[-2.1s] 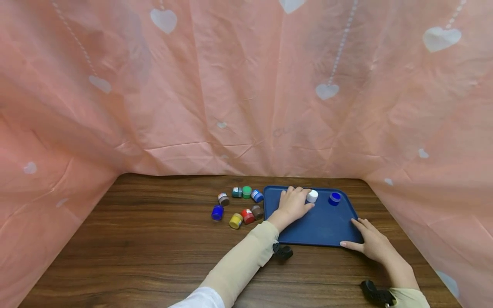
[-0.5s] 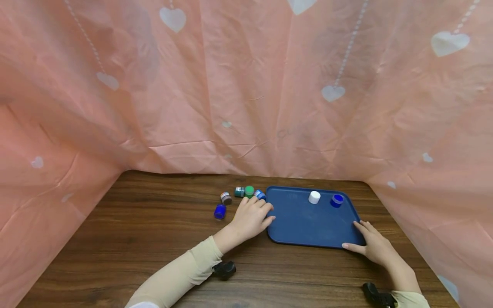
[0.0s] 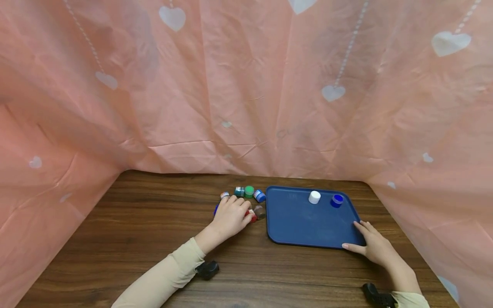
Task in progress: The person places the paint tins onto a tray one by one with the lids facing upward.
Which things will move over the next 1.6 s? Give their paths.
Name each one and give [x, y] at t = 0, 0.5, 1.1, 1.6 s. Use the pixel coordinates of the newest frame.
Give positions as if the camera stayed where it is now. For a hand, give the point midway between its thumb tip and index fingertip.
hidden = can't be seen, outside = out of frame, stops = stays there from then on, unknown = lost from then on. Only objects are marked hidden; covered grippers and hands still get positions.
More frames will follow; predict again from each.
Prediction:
left hand: [255, 211] [248, 216] stops

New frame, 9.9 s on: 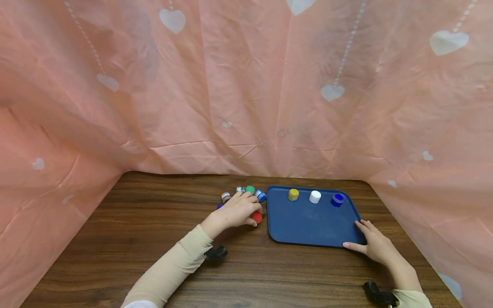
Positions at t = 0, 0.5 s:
red paint tin: [256, 217] [271, 213]
left hand: [263, 219] [276, 215]

